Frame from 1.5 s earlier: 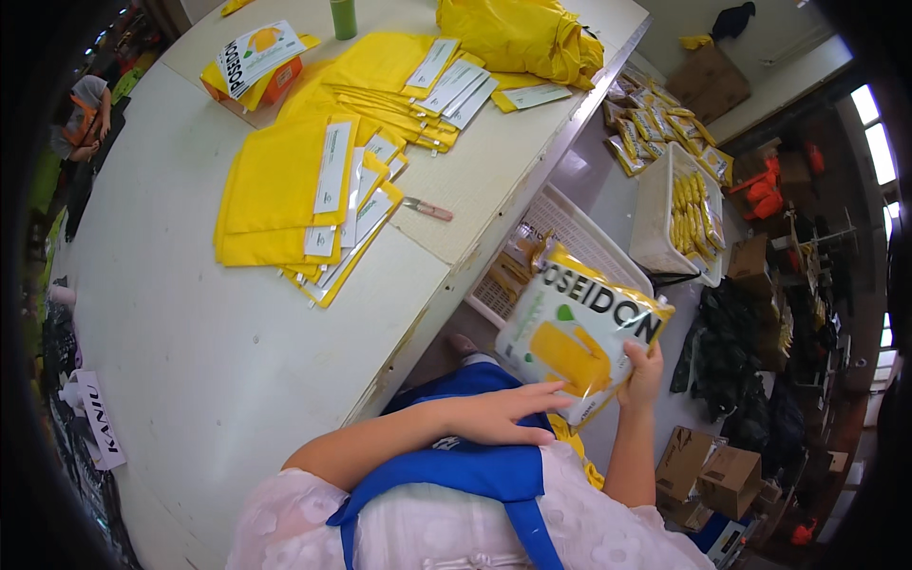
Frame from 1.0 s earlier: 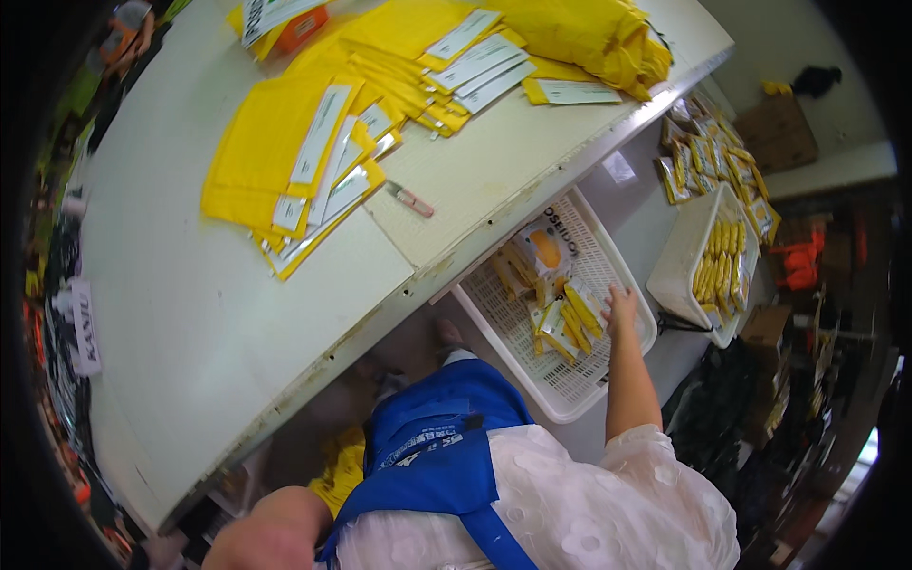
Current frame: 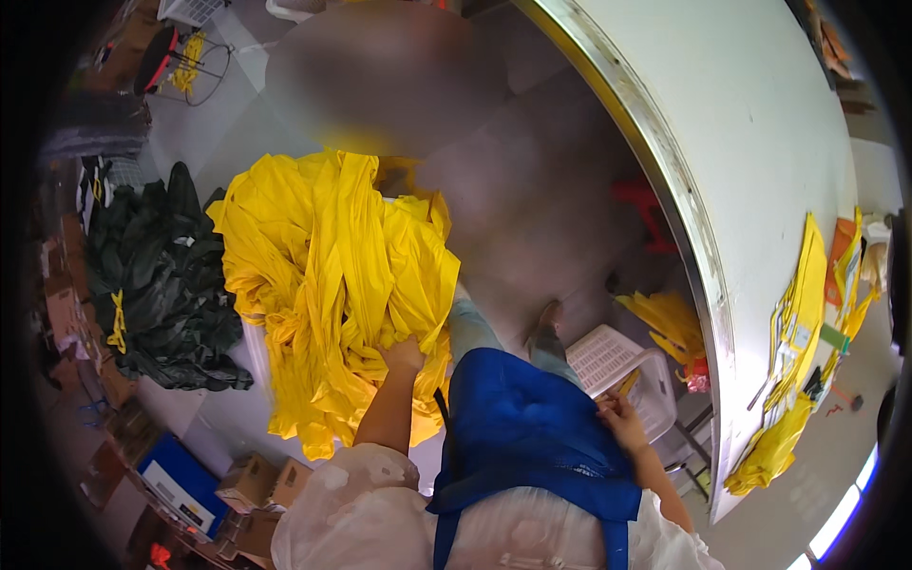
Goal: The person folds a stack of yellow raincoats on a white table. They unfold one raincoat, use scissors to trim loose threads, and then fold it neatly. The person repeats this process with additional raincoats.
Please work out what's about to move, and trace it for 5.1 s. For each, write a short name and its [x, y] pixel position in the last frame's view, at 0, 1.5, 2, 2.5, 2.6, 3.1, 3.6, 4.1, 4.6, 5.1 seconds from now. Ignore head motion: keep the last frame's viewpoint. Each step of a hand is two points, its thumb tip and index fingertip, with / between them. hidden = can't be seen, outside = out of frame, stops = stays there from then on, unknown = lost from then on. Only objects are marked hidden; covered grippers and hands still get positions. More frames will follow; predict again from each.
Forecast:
yellow hooded raincoat: [356, 292] hidden [801, 138] [778, 121] [784, 110] [806, 92] [804, 88] hidden hidden hidden

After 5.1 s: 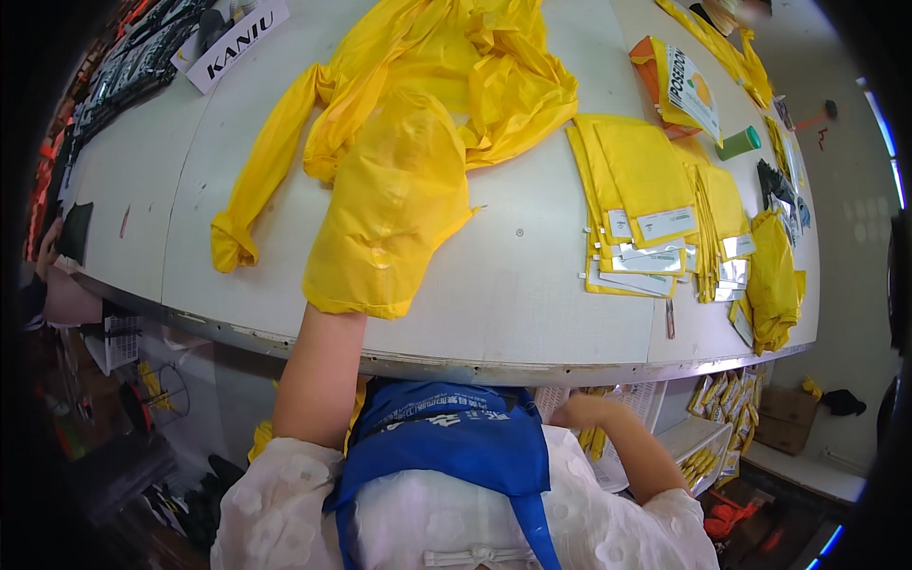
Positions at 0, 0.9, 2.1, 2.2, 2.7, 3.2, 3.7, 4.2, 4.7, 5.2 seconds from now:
yellow hooded raincoat: [435, 78] [421, 90] [462, 137] [463, 142] [460, 149] [465, 151] [468, 150] [464, 149] [468, 146] [470, 141]
left hand: [344, 168]/[387, 132] [418, 301]/[423, 256] [353, 318]/[352, 314] [362, 315]/[358, 310] [353, 312]/[349, 314] [454, 381]/[456, 364] [433, 365]/[428, 341] [415, 350]/[399, 314] [472, 336]/[481, 322] [455, 303]/[457, 263]
right hand: [551, 412]/[547, 402] [428, 306]/[468, 260] [595, 296]/[593, 289] [591, 292]/[591, 281] [501, 398]/[502, 389] [563, 327]/[562, 299] [496, 344]/[503, 324] [451, 225]/[457, 226] [570, 316]/[596, 307] [450, 337]/[458, 289]

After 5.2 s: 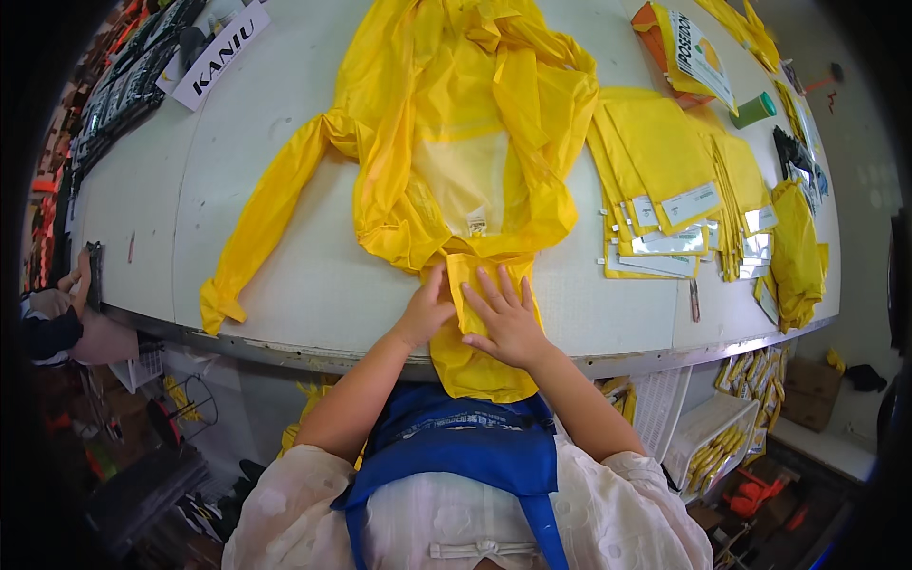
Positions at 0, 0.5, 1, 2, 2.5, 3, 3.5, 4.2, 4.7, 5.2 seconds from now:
yellow hooded raincoat: [465, 128] [460, 131] [467, 127] [460, 126] [459, 128] [461, 129] [456, 126] [461, 119] [463, 117] [458, 99]
small thread scissors: [694, 299] [694, 299] [694, 299] [694, 292] [658, 270] [469, 279] [536, 254] [629, 275] stops
left hand: [464, 303]/[464, 259] [484, 330]/[490, 284] [461, 297]/[462, 263] [454, 276]/[439, 271] [458, 285]/[444, 286] [457, 292]/[449, 293] [459, 291]/[450, 294] [480, 327]/[481, 309] [480, 289]/[472, 283] [471, 261]/[467, 251]
right hand: [462, 338]/[467, 287] [551, 355]/[530, 330] [511, 296]/[522, 287] [681, 303]/[698, 296] [657, 279]/[655, 277] [479, 292]/[482, 279] [536, 261]/[535, 246] [506, 324]/[491, 300] [503, 296]/[505, 285] [502, 278]/[503, 258]

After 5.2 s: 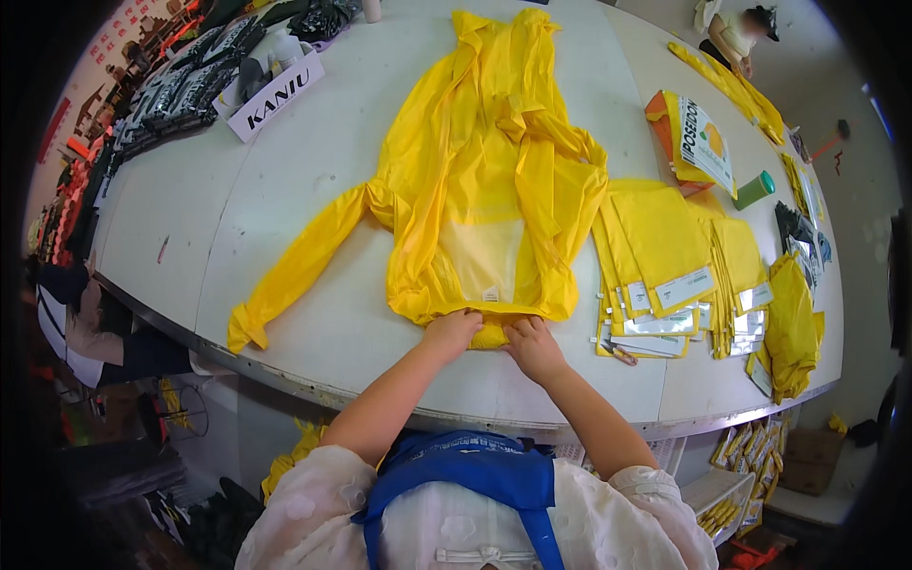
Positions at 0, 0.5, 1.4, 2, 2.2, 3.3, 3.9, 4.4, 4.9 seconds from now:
yellow hooded raincoat: [484, 185] [488, 181] [480, 210] [480, 216] [484, 222] [483, 234] [500, 237] [486, 238] [489, 248]
small thread scissors: [620, 352] [620, 352] [620, 352] [620, 352] [620, 352] [620, 352] [620, 352] [619, 348] [573, 350]
left hand: [479, 330]/[477, 322] [469, 324]/[470, 314] [465, 343]/[461, 336] [514, 361]/[522, 337] [516, 368]/[528, 341] [524, 377]/[518, 374] [417, 330]/[413, 326] [532, 351]/[538, 328] [545, 326]/[540, 324]
right hand: [505, 349]/[508, 331] [530, 330]/[525, 321] [517, 345]/[523, 340] [524, 353]/[526, 343] [540, 359]/[539, 343] [534, 380]/[538, 371] [570, 384]/[572, 380] [617, 358]/[622, 344] [567, 360]/[576, 346]

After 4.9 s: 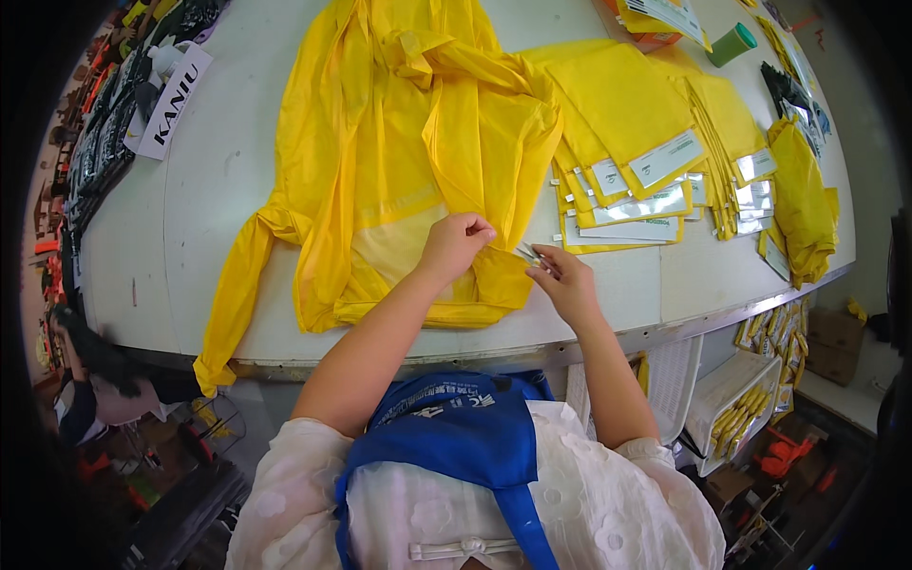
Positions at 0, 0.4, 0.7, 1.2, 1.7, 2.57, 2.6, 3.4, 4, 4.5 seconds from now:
yellow hooded raincoat: [402, 164] [400, 164] [394, 169] [393, 170] [393, 172] [396, 173] [395, 173] [388, 172] [377, 170] [365, 190]
small thread scissors: [533, 256] [509, 254] [524, 260] [501, 271] [515, 271] [490, 256] [490, 256] [504, 256] [397, 307] [444, 384]
left hand: [493, 235]/[488, 234] [495, 237]/[488, 238] [486, 258]/[479, 258] [504, 290]/[482, 258] [500, 280]/[480, 259] [498, 283]/[485, 286] [499, 283]/[485, 287] [505, 289]/[492, 285] [292, 318]/[299, 310] [300, 320]/[312, 295]
right hand: [529, 270]/[539, 250] [506, 264]/[512, 249] [517, 268]/[520, 254] [506, 279]/[502, 276] [525, 263]/[518, 254] [508, 268]/[505, 260] [509, 267]/[505, 260] [513, 262]/[513, 251] [404, 322]/[404, 307] [455, 377]/[436, 372]

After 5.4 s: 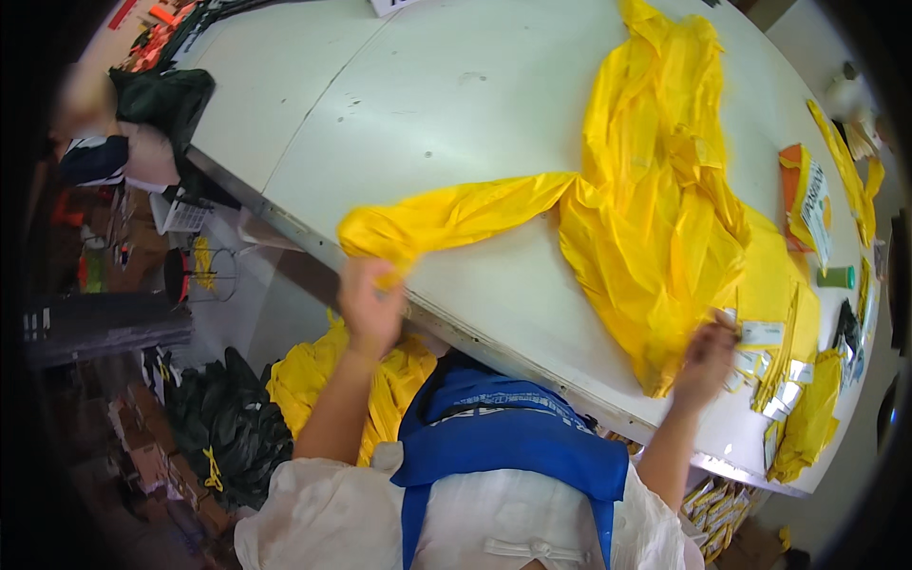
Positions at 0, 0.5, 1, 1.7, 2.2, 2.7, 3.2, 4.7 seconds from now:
yellow hooded raincoat: [656, 207] [653, 223] [643, 223] [637, 226] [640, 221] [643, 223] [654, 221] [605, 217]
small thread scissors: [720, 322] [569, 304] [506, 339] [568, 376] [607, 374] [563, 372] [609, 384] [689, 265]
left hand: [398, 279]/[389, 268] [479, 303]/[455, 254] [458, 350]/[457, 340] [516, 358]/[511, 331] [536, 359]/[526, 336] [539, 361]/[528, 340] [556, 253]/[548, 208] [583, 301]/[578, 262]
right hand: [725, 331]/[712, 312] [548, 315]/[543, 314] [491, 351]/[491, 325] [563, 369]/[559, 349] [587, 391]/[599, 355] [572, 390]/[578, 361] [581, 406]/[582, 385] [679, 268]/[674, 267]

